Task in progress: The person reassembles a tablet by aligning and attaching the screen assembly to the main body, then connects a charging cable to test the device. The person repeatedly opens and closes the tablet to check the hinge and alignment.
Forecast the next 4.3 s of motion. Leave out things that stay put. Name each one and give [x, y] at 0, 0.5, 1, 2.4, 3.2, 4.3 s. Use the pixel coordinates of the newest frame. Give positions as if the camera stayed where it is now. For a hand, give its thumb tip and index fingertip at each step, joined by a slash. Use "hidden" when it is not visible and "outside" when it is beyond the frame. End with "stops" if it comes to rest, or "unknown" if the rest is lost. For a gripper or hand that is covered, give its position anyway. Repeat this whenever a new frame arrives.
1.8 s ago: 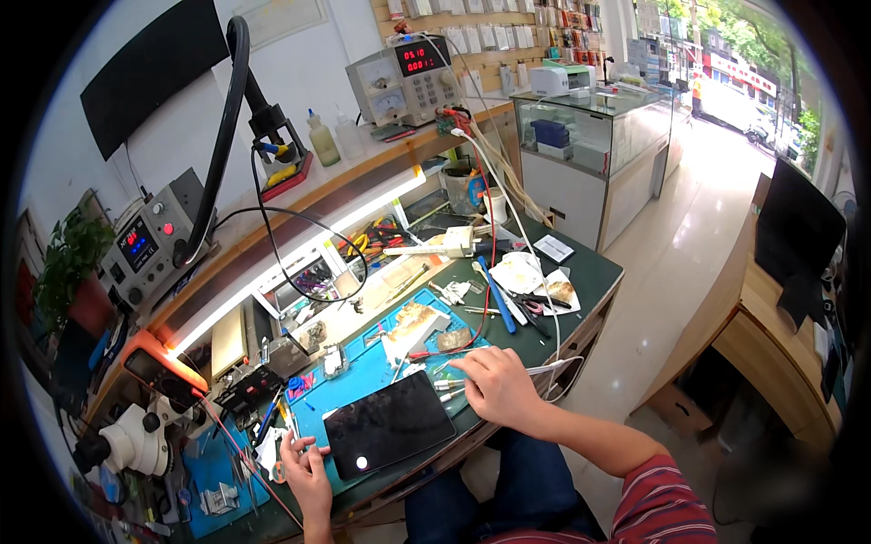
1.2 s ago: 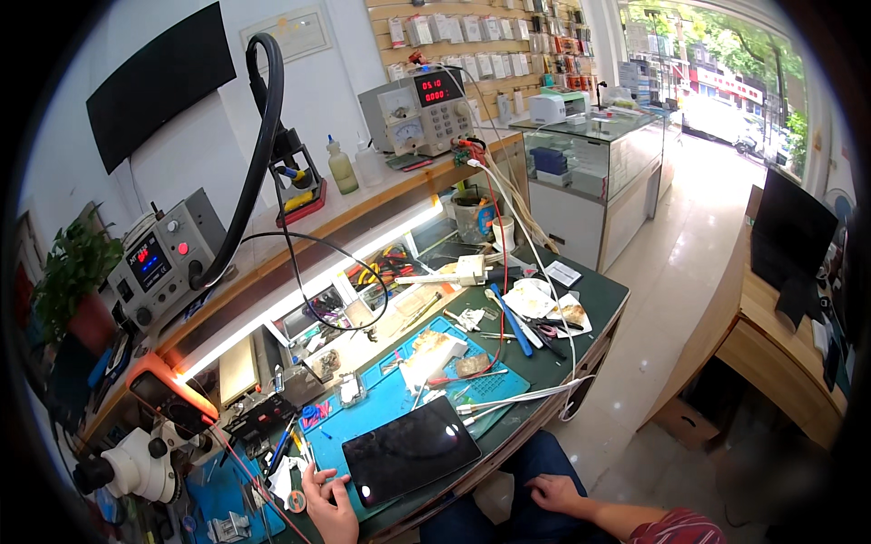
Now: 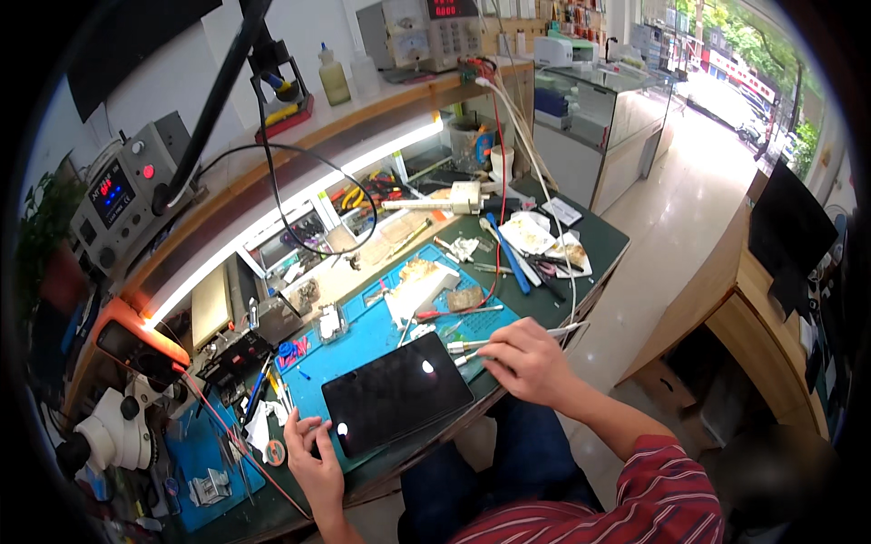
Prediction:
right hand: [493, 364]/[489, 353] [471, 365]/[475, 358] [467, 361]/[469, 354] [476, 353]/[462, 353] [473, 359]/[467, 355] [471, 359]/[461, 356]

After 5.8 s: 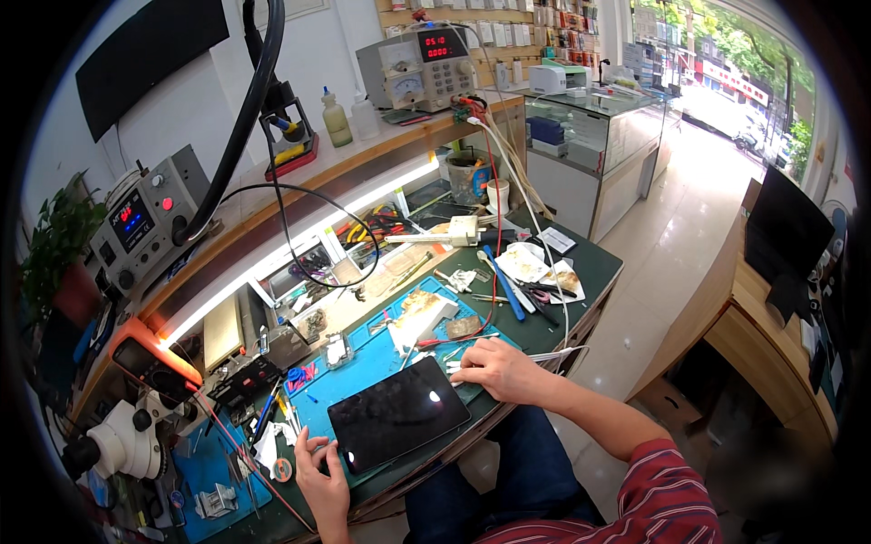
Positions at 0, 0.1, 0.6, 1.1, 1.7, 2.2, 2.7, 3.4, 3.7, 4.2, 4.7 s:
white multi-head charging cable: [547, 355] [547, 356] [545, 356] [544, 356] [544, 357] [544, 356] [546, 356] [501, 365] stops
left hand: [330, 450]/[306, 430] [329, 450]/[306, 430] [329, 452]/[306, 430] [331, 455]/[308, 429] [331, 455]/[308, 429] [332, 455]/[308, 429] [331, 455]/[307, 429] [333, 451]/[311, 428] [362, 469]/[320, 437] [374, 474]/[325, 438] [371, 473]/[325, 441]
right hand: [475, 379]/[458, 379] [476, 379]/[459, 379] [473, 381]/[462, 380] [473, 382]/[460, 380] [472, 382]/[461, 381] [474, 381]/[461, 380] [472, 380]/[461, 380] [489, 351]/[476, 340] [391, 379]/[387, 370] [367, 386]/[375, 379] [349, 391]/[370, 377]

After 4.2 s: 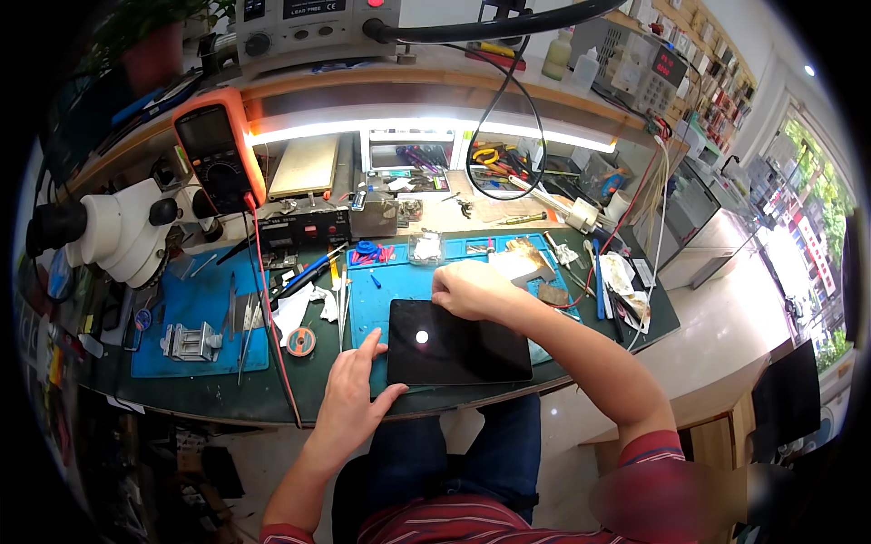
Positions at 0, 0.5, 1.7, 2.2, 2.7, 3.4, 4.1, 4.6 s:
black tablet screen assembly: [459, 343] [456, 343] [455, 271] [459, 271] [455, 272] [450, 317] [436, 325] [413, 309]
white multi-head charging cable: [612, 347] [612, 347] [612, 347] [612, 347] [612, 347] [612, 347] [570, 330] [626, 367]
left hand: [401, 391]/[378, 331] [399, 389]/[376, 334] [420, 337]/[432, 294] [418, 326]/[434, 286] [392, 269]/[406, 236] [404, 268]/[420, 229] [382, 279]/[396, 272] [349, 252]/[366, 258]
right hand: [436, 299]/[442, 296] [417, 294]/[439, 292] [459, 221]/[442, 241] [464, 223]/[442, 241] [459, 223]/[436, 241] [489, 251]/[480, 235] [560, 338]/[564, 331] [550, 347]/[552, 341]

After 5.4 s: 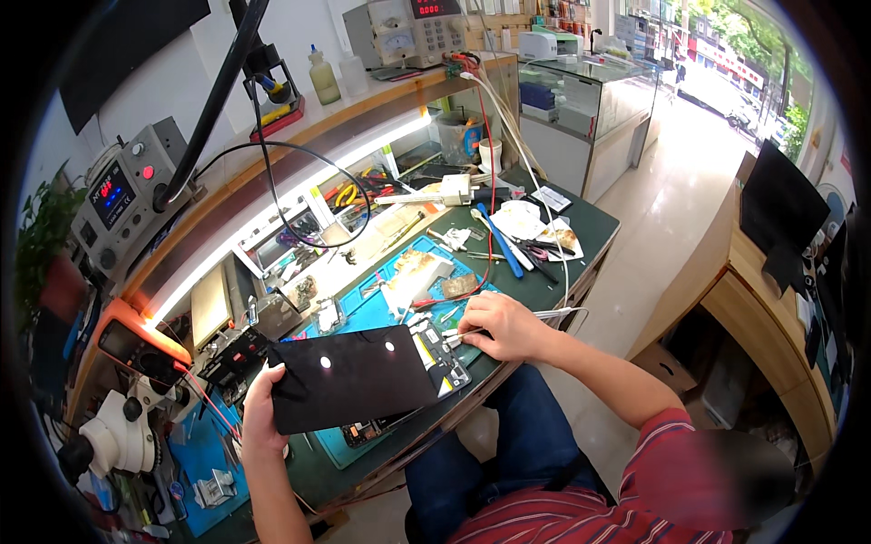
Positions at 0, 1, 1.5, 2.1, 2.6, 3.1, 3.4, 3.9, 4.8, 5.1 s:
white multi-head charging cable: [547, 313] [515, 320] stops
right hand: [467, 340]/[470, 333] [483, 357]/[473, 354] stops

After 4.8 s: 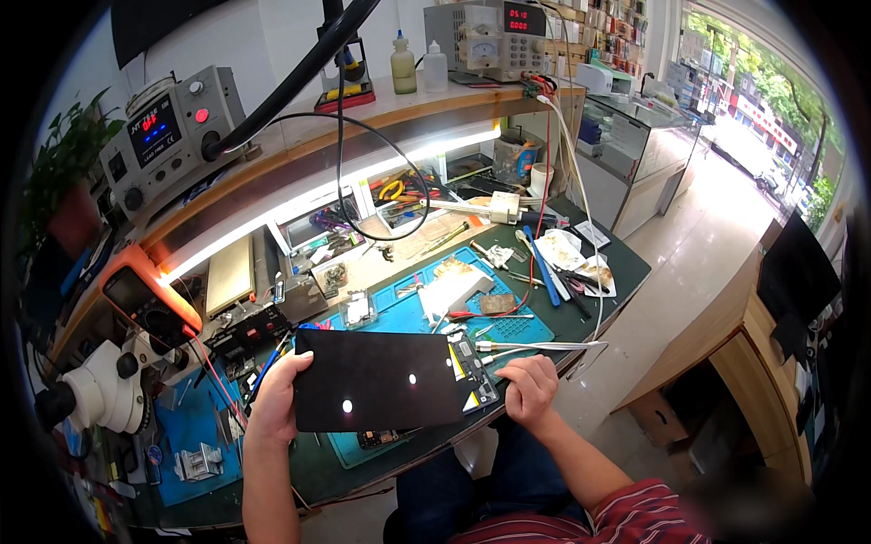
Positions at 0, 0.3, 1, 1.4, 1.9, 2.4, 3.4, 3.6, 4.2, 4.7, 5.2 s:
black tablet screen assembly: [377, 379] [376, 381] [370, 385] [370, 380] [419, 331] [459, 329] [486, 357] [487, 357] [482, 356] [483, 355] [439, 337]
left hand: [306, 354]/[325, 352] [303, 352]/[324, 350] [300, 356]/[322, 353] [317, 341]/[349, 331] [350, 353]/[347, 327] [360, 377]/[354, 349] [392, 448]/[378, 394] [387, 450]/[376, 397] [388, 449]/[378, 396] [388, 451]/[375, 396] [347, 420]/[345, 394]
right hand: [513, 380]/[504, 372] [513, 379]/[504, 372] [434, 435]/[444, 383] [433, 404]/[395, 365] [426, 383]/[420, 353] [447, 376]/[449, 367] [495, 380]/[509, 352] [489, 380]/[507, 355] [485, 383]/[502, 360] [484, 382]/[502, 360] [443, 382]/[449, 348]

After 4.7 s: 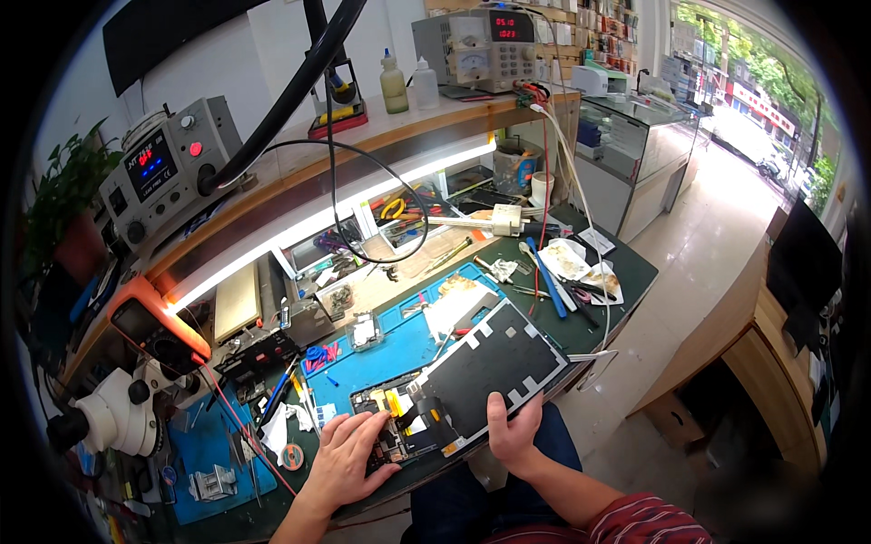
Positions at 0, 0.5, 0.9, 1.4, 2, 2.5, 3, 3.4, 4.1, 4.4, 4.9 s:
black tablet screen assembly: [490, 371] [442, 357] [387, 393] [402, 401] [402, 406] [406, 407] [410, 406] stops
left hand: [399, 469]/[384, 416] [357, 440]/[354, 416] [315, 415]/[333, 402] [325, 404]/[343, 390] [328, 412]/[343, 399] [328, 411]/[342, 401] [333, 415]/[351, 401] [335, 418]/[354, 402] [348, 425]/[359, 405] [349, 423]/[359, 405] [348, 416]/[364, 399]
right hand: [492, 398]/[509, 375] [449, 401]/[453, 369] [425, 431]/[394, 407] [421, 439]/[385, 426] [456, 465]/[449, 448] [514, 427]/[527, 401] [509, 433]/[529, 406] [511, 431]/[531, 406] [505, 434]/[525, 409] [504, 432]/[523, 409] [512, 432]/[532, 408]

